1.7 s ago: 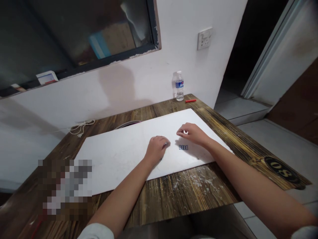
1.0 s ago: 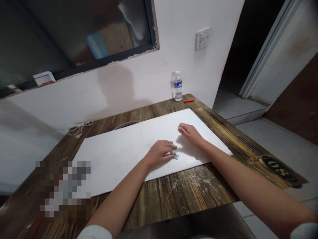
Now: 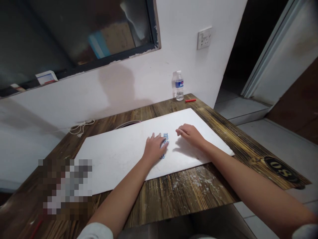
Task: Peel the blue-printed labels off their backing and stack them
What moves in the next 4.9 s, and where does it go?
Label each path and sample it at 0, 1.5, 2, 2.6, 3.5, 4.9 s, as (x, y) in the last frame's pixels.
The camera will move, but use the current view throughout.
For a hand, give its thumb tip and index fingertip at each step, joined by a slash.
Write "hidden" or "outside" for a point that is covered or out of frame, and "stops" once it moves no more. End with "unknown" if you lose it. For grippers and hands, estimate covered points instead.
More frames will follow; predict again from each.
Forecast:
left hand: (168, 145)/(168, 138) (173, 152)/(172, 139) (173, 151)/(170, 137) (177, 156)/(180, 147) (178, 159)/(181, 150) (174, 149)/(170, 137)
right hand: (176, 130)/(178, 137) (176, 138)/(173, 137) (177, 140)/(173, 134) (177, 137)/(173, 137) (178, 136)/(176, 136) (175, 142)/(170, 138)

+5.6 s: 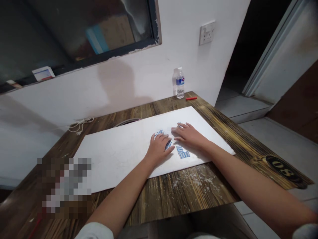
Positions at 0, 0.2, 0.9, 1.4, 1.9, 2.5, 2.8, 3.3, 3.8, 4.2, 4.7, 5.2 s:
blue-printed label piece: hidden hidden (179, 124) (179, 124) (179, 124) (179, 124) (179, 124) (179, 124) (181, 123) (187, 122) stops
left hand: (174, 147)/(172, 140) (170, 143)/(170, 138) (167, 143)/(166, 135) (167, 141)/(168, 141) (168, 143)/(167, 137) (166, 140)/(167, 142) (164, 141)/(161, 135) (168, 142)/(167, 139) (166, 141)/(164, 135) (168, 141)/(165, 135) (165, 139)/(166, 140) (161, 139)/(160, 138)
right hand: (175, 139)/(170, 131) (175, 138)/(171, 129) (174, 142)/(169, 137) (173, 143)/(168, 137) (174, 143)/(168, 137) (174, 142)/(171, 139) (174, 140)/(173, 139) (174, 143)/(169, 135) (174, 140)/(170, 130) (176, 136)/(174, 128) (171, 149)/(164, 140) (172, 146)/(166, 140)

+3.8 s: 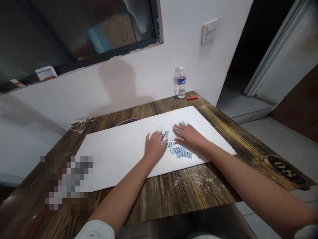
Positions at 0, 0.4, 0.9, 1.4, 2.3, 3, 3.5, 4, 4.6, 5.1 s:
blue-printed label piece: (182, 123) (188, 122) stops
left hand: (167, 140)/(165, 134) (168, 141)/(166, 135) (166, 139)/(167, 140) (162, 139)/(161, 138) (174, 149)/(173, 139) (178, 163)/(181, 146) (178, 165)/(179, 164) (178, 155)/(179, 151) (177, 153)/(178, 146) (178, 160)/(180, 147)
right hand: (175, 140)/(171, 130) (176, 136)/(175, 128) (172, 149)/(165, 140) (173, 145)/(167, 139) (176, 134)/(173, 128) (179, 146)/(173, 130) (181, 147)/(174, 130) (186, 154)/(173, 130) (184, 157)/(171, 129) (189, 153)/(177, 127)

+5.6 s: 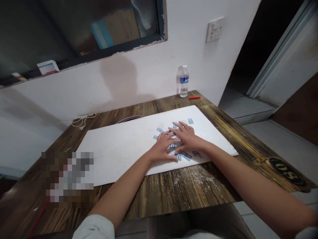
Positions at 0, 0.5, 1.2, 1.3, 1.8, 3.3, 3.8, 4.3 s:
left hand: (179, 163)/(181, 142) (172, 141)/(175, 134) (159, 131)/(160, 130) (161, 132)/(163, 131) (157, 132)/(159, 131) (159, 132)/(162, 131) (161, 134)/(164, 133) (161, 134)/(165, 133)
right hand: (174, 154)/(168, 129) (174, 145)/(171, 125) (173, 146)/(174, 146) (172, 148)/(170, 146) (172, 159)/(164, 153) (170, 160)/(167, 153) (173, 138)/(170, 135) (177, 132)/(176, 136)

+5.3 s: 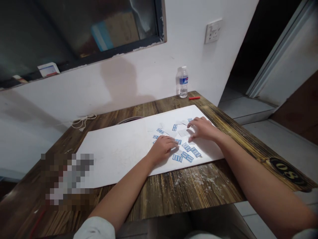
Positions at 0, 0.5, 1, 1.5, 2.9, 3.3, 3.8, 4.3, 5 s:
left hand: (177, 149)/(180, 149) (175, 147)/(181, 146) (173, 144)/(176, 139) (169, 141)/(169, 135) (167, 138)/(166, 134) (167, 138)/(168, 135) (163, 138)/(166, 134) (159, 140)/(165, 135) (162, 138)/(167, 132)
right hand: (188, 138)/(187, 128) (190, 126)/(190, 128) (189, 130)/(189, 127) (187, 130)/(188, 128) (178, 139)/(174, 130) (178, 138)/(175, 131) (184, 135)/(179, 134) unknown

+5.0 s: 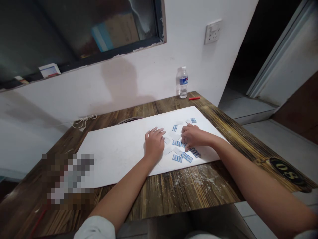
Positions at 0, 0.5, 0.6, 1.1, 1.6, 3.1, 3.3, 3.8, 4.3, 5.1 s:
blue-printed label piece: (187, 157) (187, 157) (187, 157) (187, 157) (187, 157) (187, 157) (187, 157) (188, 157) (187, 156) (173, 137)
blue-printed label piece: (187, 147) (183, 145) (180, 143) (171, 136) (169, 134) (172, 137) (172, 137) (168, 133) (168, 133) (171, 135)
blue-printed label piece: (177, 143) (177, 143) (177, 143) (176, 143) (175, 142) (174, 140) (174, 140) (168, 134) (168, 134) (172, 136)
left hand: (162, 138)/(167, 133) (171, 141)/(173, 140) (174, 144)/(174, 143) (169, 139)/(169, 140) (167, 138)/(168, 139) (173, 143)/(171, 143) (173, 144)/(172, 144) (167, 137)/(167, 138) (167, 138)/(167, 138) (171, 141)/(170, 142)
right hand: (184, 150)/(184, 144) (181, 142)/(183, 141) (179, 140)/(181, 140) (179, 145)/(179, 142) (180, 141)/(179, 143) (173, 136)/(177, 137) (173, 136)/(177, 137) (183, 158)/(181, 149) (182, 158)/(185, 151) (174, 133)/(179, 134)

